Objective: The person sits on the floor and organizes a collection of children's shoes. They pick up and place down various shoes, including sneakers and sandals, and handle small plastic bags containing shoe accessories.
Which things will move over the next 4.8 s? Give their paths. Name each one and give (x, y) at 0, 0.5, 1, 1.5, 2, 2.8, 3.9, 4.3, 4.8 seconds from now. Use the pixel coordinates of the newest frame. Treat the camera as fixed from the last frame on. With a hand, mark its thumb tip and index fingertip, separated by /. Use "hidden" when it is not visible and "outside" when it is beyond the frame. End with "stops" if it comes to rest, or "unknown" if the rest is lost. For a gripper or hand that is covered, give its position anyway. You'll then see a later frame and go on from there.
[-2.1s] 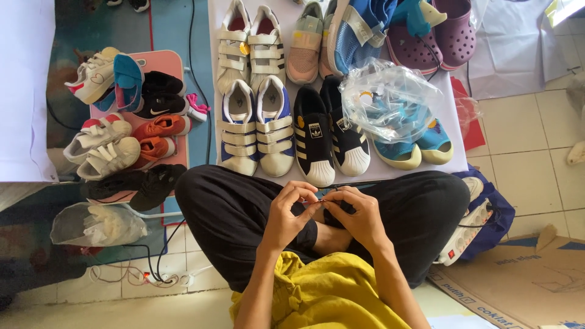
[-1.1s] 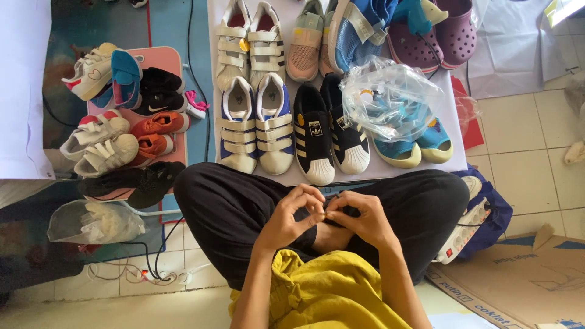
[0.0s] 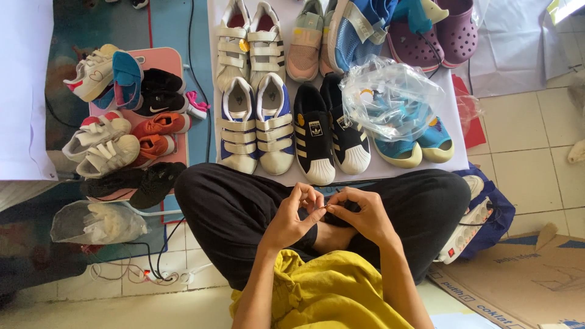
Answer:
small round yellow tag with string loop: (325, 207) (327, 213) (327, 209) (326, 213) (324, 203) (330, 208) (331, 209) (331, 212) (331, 221)
left hand: (325, 210)/(315, 202) (328, 217)/(319, 208) (328, 212)/(314, 205) (327, 214)/(318, 208) (324, 205)/(321, 196) (330, 210)/(328, 208) (332, 208)/(329, 210) (332, 214)/(328, 216) (331, 225)/(326, 225)
right hand: (330, 209)/(332, 207) (331, 215)/(333, 213) (333, 211)/(334, 210) (331, 215)/(334, 214) (358, 187)/(358, 166) (363, 187)/(361, 165) (360, 189)/(358, 170) stops

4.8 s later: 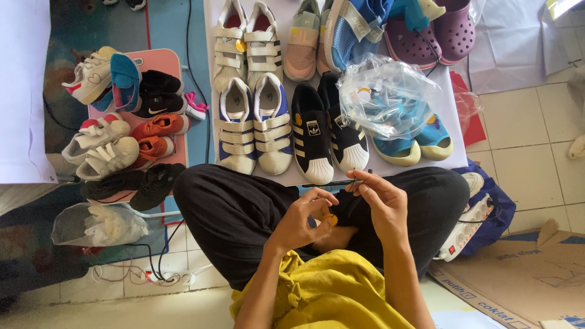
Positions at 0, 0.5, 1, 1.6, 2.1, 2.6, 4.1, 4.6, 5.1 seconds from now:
small round yellow tag with string loop: (332, 219) hidden hidden hidden (271, 154) stops
left hand: (332, 222)/(326, 223) (342, 237)/(335, 229) (308, 194)/(308, 192) (265, 119)/(270, 120) (269, 117)/(274, 127) (267, 118)/(275, 128) (277, 138)/(270, 133) (284, 128)/(277, 125) (284, 129)/(280, 126)
right hand: (361, 187)/(357, 171) (372, 186)/(369, 169) (357, 179)/(356, 168) (281, 137)/(279, 128) (274, 142)/(271, 138) (278, 139)/(273, 134) (277, 138)/(278, 132) (281, 138)/(284, 133) (281, 138)/(283, 133)

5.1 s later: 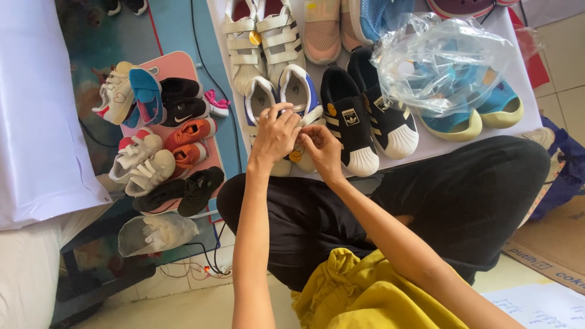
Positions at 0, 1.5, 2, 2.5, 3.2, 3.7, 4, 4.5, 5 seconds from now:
small round yellow tag with string loop: (295, 155) (294, 154) (301, 154) (306, 144) (313, 128) (314, 127) (317, 125) (320, 122) (320, 120)
left hand: (303, 125)/(299, 121) (297, 128)/(296, 122) (297, 126)/(295, 124) (296, 126)/(290, 118) (294, 112)/(289, 108) (310, 116)/(301, 108) (317, 120)/(310, 114) (323, 133)/(321, 128) (324, 129)/(320, 123)
right hand: (301, 136)/(303, 129) (305, 139)/(305, 126) (309, 138)/(307, 126) (336, 129)/(329, 120) (323, 103)/(316, 100) (329, 102)/(325, 101) (336, 109)/(332, 108) (334, 127)/(330, 122) (334, 131)/(334, 124)

